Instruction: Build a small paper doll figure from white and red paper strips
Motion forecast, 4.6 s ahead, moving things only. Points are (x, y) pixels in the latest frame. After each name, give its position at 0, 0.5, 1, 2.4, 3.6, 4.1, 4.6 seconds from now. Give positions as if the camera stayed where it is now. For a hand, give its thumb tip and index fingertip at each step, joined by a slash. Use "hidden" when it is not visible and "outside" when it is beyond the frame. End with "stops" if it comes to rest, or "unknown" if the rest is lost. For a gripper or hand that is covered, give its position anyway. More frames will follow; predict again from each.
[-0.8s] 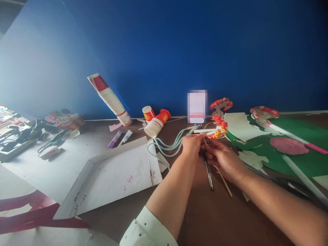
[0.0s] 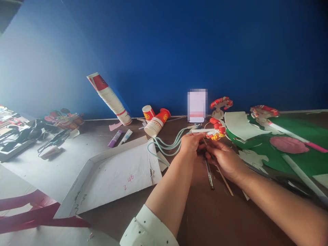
right hand: (203, 145)/(202, 143) (203, 145)/(203, 143) (206, 144)/(206, 140) (204, 145)/(203, 138) stops

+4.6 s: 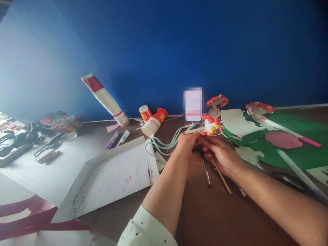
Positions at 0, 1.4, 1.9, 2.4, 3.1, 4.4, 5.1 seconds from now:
white paper doll with red and yellow hat: (210, 126) (200, 126) (205, 125) (210, 126) (211, 127) (209, 127) (214, 128)
right hand: (200, 143)/(200, 136) (201, 144)/(201, 134) (201, 142)/(199, 134) (198, 142)/(199, 137) (204, 142)/(205, 138) (203, 140)/(202, 142) (203, 141)/(204, 137)

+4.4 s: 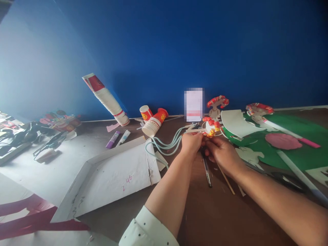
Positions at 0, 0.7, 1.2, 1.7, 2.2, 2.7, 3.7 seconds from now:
left hand: (206, 135)/(206, 137) (206, 131)/(206, 135) (207, 130)/(201, 135) (207, 130)/(201, 135) (206, 129)/(203, 134) (207, 131)/(207, 131) (195, 126)/(196, 130)
right hand: (204, 140)/(202, 143) (204, 141)/(204, 137) (204, 141)/(205, 135) (204, 141)/(205, 136) (206, 140)/(208, 135) (205, 140)/(205, 136) (208, 140)/(212, 136)

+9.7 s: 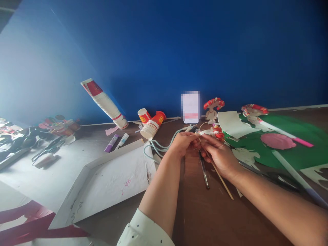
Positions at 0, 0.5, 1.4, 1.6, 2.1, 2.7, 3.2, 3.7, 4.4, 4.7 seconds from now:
thin wooden stick: (216, 171) (217, 173) (221, 173) (220, 173) (215, 166) (218, 166) (221, 166) (223, 170) (224, 172) (222, 173)

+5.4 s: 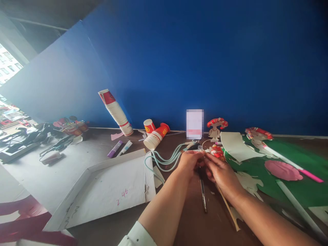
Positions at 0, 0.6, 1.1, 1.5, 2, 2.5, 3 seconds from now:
thin wooden stick: (222, 195) (223, 196) (216, 197) stops
left hand: (208, 149)/(202, 155) (207, 149)/(203, 155) (204, 151)/(202, 158) (206, 150)/(203, 158) (204, 154)/(202, 158) stops

